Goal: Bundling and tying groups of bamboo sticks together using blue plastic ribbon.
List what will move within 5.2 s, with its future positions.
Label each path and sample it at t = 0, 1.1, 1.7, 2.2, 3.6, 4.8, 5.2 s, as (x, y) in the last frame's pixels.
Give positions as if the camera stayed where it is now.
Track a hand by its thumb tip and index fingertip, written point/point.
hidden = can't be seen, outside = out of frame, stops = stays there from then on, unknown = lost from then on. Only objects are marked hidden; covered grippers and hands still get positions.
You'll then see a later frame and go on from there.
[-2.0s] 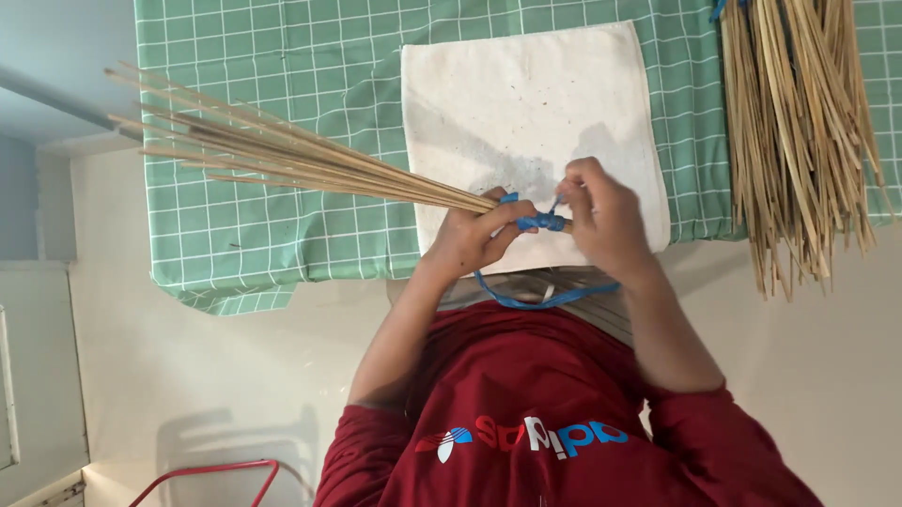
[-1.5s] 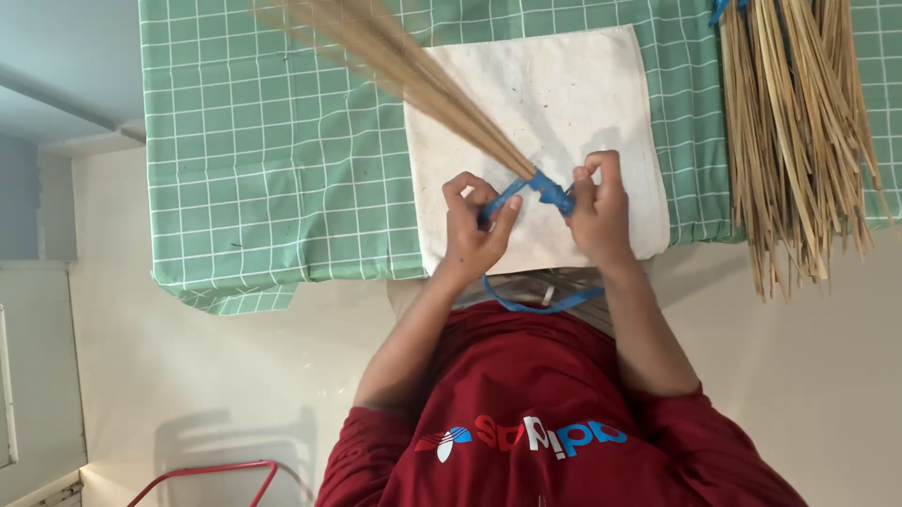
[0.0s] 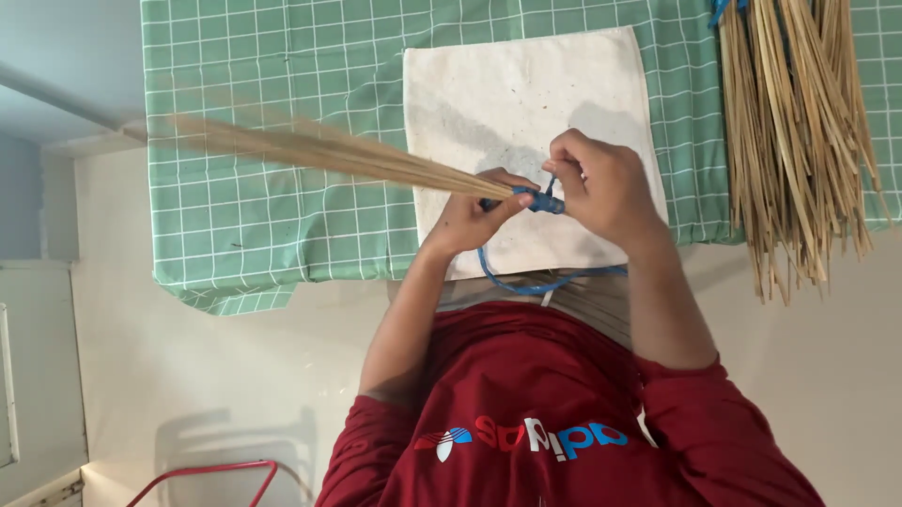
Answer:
bundle of bamboo sticks: (402, 169) (417, 140) (458, 98) (389, 178) (423, 127) (403, 175) (409, 175)
blue plastic ribbon: (541, 201) (533, 190) (548, 168) (504, 211) (543, 191) (512, 201) (531, 203)
left hand: (529, 197)/(534, 192) (531, 192)/(538, 185) (491, 194)/(495, 192) (496, 165)/(514, 134) (493, 173)/(505, 181) (497, 168)/(517, 159) (506, 207)/(521, 186)
right hand: (552, 155)/(559, 170) (550, 138)/(550, 149) (585, 127)/(588, 129) (525, 179)/(531, 178) (578, 151)/(579, 159) (538, 163)/(546, 165) (553, 159)/(560, 162)

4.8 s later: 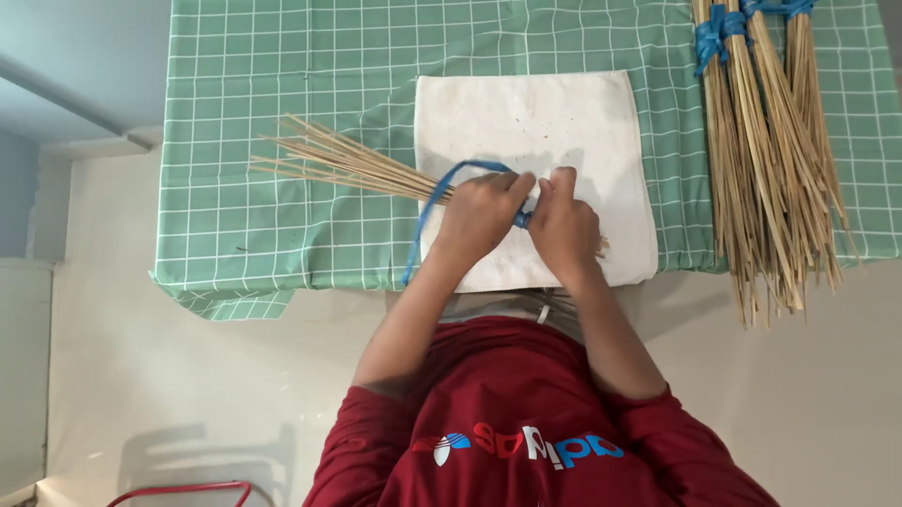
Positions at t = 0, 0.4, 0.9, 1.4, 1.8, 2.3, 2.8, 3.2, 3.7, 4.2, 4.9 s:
bundle of bamboo sticks: (416, 186) (422, 186) (459, 148) (441, 159) (432, 181) (458, 147) (441, 177) (443, 177) (444, 172) (434, 190) (437, 187)
blue plastic ribbon: (520, 218) (539, 221) (556, 204) (545, 213) (543, 217) (553, 200) (567, 184) (568, 187) (568, 191) (547, 222) (555, 213)
left hand: (509, 185)/(529, 179) (515, 223)/(531, 203) (514, 206)/(520, 221) (534, 206)/(547, 197) (516, 201)/(528, 201) (516, 201)/(524, 203) (552, 184)/(571, 179) (555, 226)/(564, 207) (554, 217)/(564, 209) (543, 191)/(542, 189) (553, 226)/(556, 212)
right hand: (546, 185)/(553, 187) (561, 182)/(567, 186) (595, 173)/(599, 178) (571, 181)/(577, 186) (573, 179)/(577, 185) (594, 170)/(600, 175) (575, 187)/(580, 187) (577, 187)/(584, 187) (582, 187)/(586, 189) (572, 186)/(577, 192) (580, 182)/(585, 188)

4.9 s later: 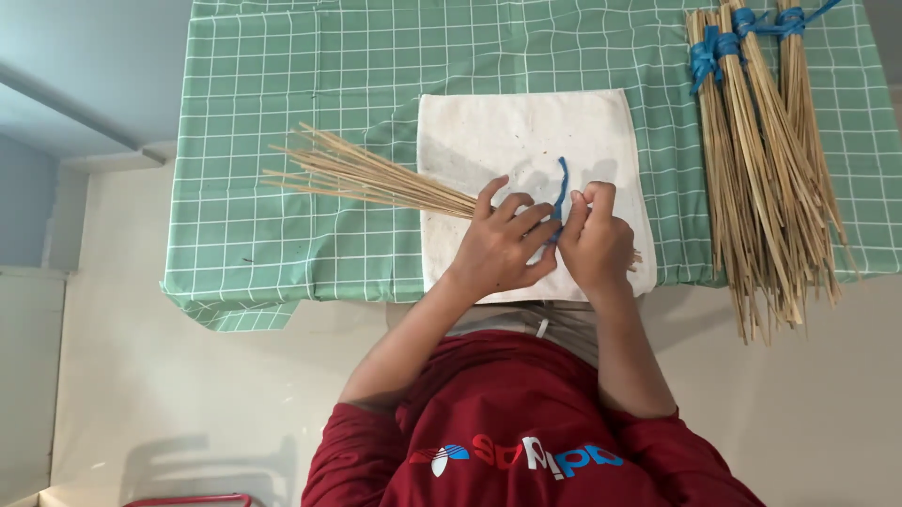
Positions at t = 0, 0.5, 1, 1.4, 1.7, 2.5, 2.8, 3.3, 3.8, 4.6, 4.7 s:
bundle of bamboo sticks: (440, 200) (441, 204) (463, 171) (439, 193) (441, 216) (447, 226) (453, 218) (466, 179) stops
blue plastic ribbon: (555, 225) (554, 239) (559, 222) (548, 230) (546, 238) (551, 243) (556, 238) (552, 219) (555, 223) (546, 205) (542, 204)
left hand: (553, 238)/(556, 224) (545, 213)/(544, 228) (541, 234)/(537, 242) (529, 196)/(545, 198) (535, 211)/(543, 200) (535, 255)/(541, 225) (534, 229)/(543, 221) (523, 219)/(530, 232) (536, 208)/(553, 207) (539, 195)/(537, 191) (537, 198)/(535, 194)
right hand: (579, 195)/(584, 201) (580, 200)/(585, 205) (605, 190)/(609, 195) (571, 200)/(576, 206) (567, 201)/(572, 209) (580, 198)/(584, 203) (587, 195)/(589, 199) (601, 187)/(604, 190) (588, 188)/(595, 193) (565, 184)/(570, 183) (557, 183)/(561, 180)

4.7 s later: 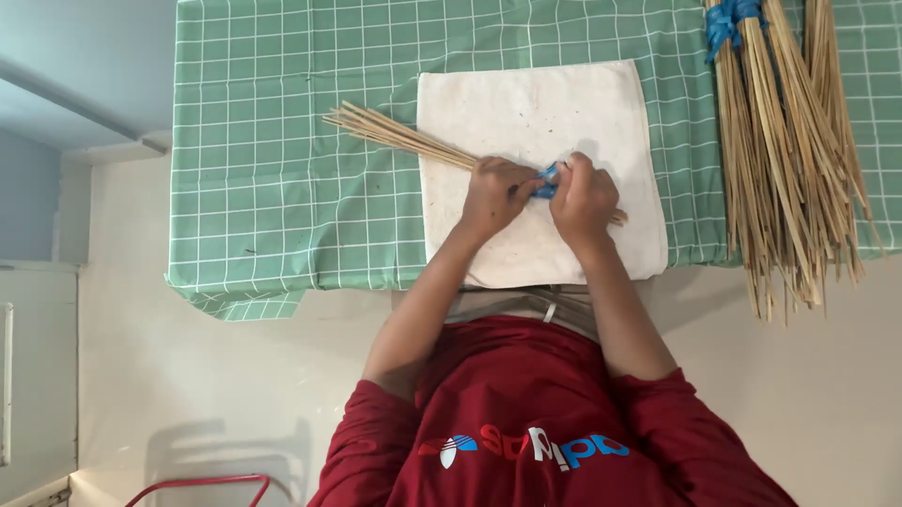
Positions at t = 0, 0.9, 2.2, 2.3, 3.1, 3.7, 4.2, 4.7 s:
right hand: (561, 162)/(565, 159) (577, 151)/(577, 157) (551, 169)/(550, 177) (548, 166)/(553, 164) (552, 193)/(563, 153) (553, 180)/(543, 182) (550, 178)/(552, 169) (554, 179)/(546, 175)

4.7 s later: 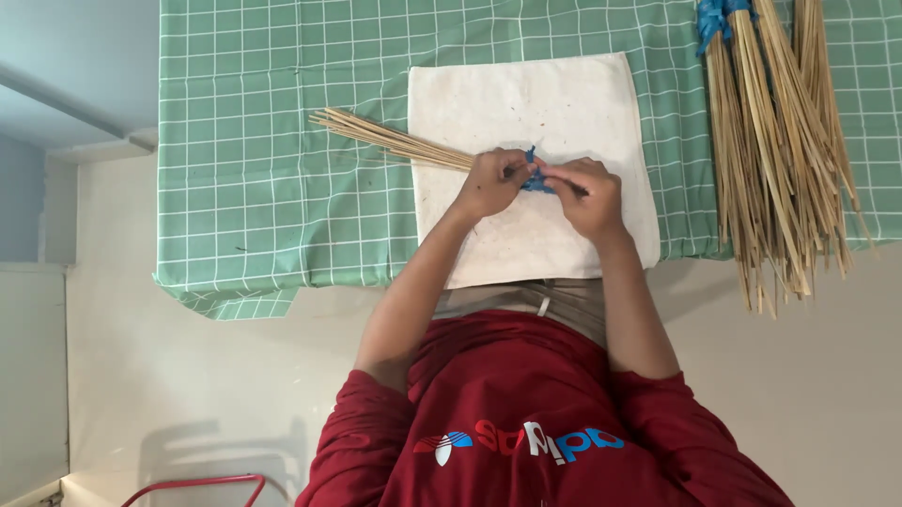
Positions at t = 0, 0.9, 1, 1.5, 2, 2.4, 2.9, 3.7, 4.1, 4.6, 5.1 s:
left hand: (531, 165)/(525, 182) (531, 166)/(530, 179) (534, 166)/(529, 179) (533, 176)/(533, 177) (535, 175)/(531, 173) (539, 179)/(534, 178) (536, 192)/(536, 185) (536, 191)/(535, 185) (537, 197)/(538, 190) (535, 191)/(528, 187) (513, 197)/(514, 205)
right hand: (550, 175)/(542, 171) (545, 170)/(532, 177) (541, 171)/(535, 175) (541, 173)/(540, 169) (552, 171)/(549, 171) (555, 168)/(553, 168) (559, 167)/(564, 170) (556, 180)/(562, 182) (564, 163)/(572, 172) (552, 176)/(559, 158) (557, 186)/(559, 183)

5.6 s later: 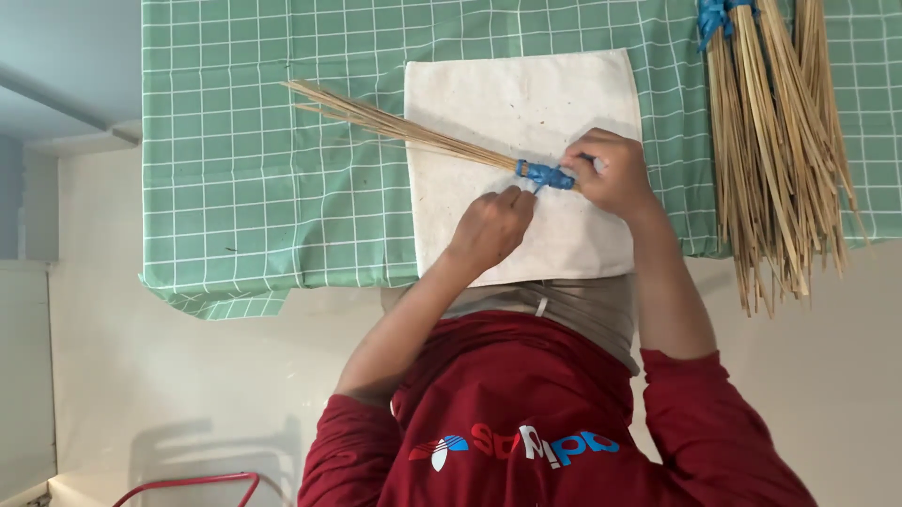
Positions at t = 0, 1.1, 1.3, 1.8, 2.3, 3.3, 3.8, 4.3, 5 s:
bundle of bamboo sticks: (454, 145) (474, 114) (477, 115) (498, 97) (507, 98) (500, 93) (506, 95) (511, 93) (406, 92)
blue plastic ribbon: (544, 175) (537, 179) (542, 174) (546, 166) (552, 175) (543, 174) (549, 174) (548, 176) (507, 144)
left hand: (521, 199)/(518, 216) (539, 189)/(531, 159) (522, 173)/(523, 172) (539, 170)/(532, 200) (529, 177)/(524, 206) (538, 177)/(507, 210) (533, 178)/(508, 208) (536, 175)/(515, 180) (464, 118)/(467, 103)
right hand: (566, 155)/(566, 166) (553, 167)/(564, 193) (556, 161)/(568, 186) (566, 149)/(572, 172) (582, 155)/(575, 174) (558, 170)/(561, 190) (569, 165)/(561, 192) (563, 160)/(560, 188) (673, 141)/(590, 139)

